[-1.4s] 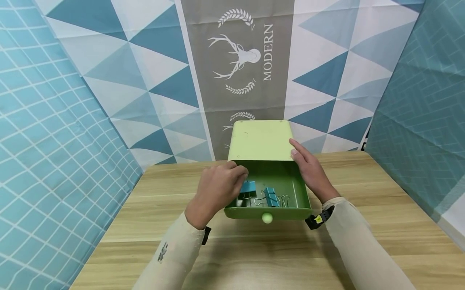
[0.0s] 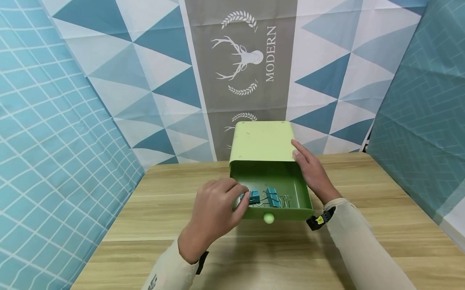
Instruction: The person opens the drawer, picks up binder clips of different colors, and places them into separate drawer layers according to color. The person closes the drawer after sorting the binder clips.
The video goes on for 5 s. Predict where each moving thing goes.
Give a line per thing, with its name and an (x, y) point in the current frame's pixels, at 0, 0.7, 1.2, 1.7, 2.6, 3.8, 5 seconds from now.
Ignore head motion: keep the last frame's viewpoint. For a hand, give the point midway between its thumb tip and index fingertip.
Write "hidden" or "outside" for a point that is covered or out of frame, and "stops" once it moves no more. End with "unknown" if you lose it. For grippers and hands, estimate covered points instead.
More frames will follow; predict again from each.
green plastic drawer with round knob: (269, 193) (269, 193) (268, 191) (267, 190) (265, 187) (262, 175) (262, 166)
left hand: (244, 196) (262, 228) (269, 228) (268, 225) (266, 215) (261, 182) (249, 181)

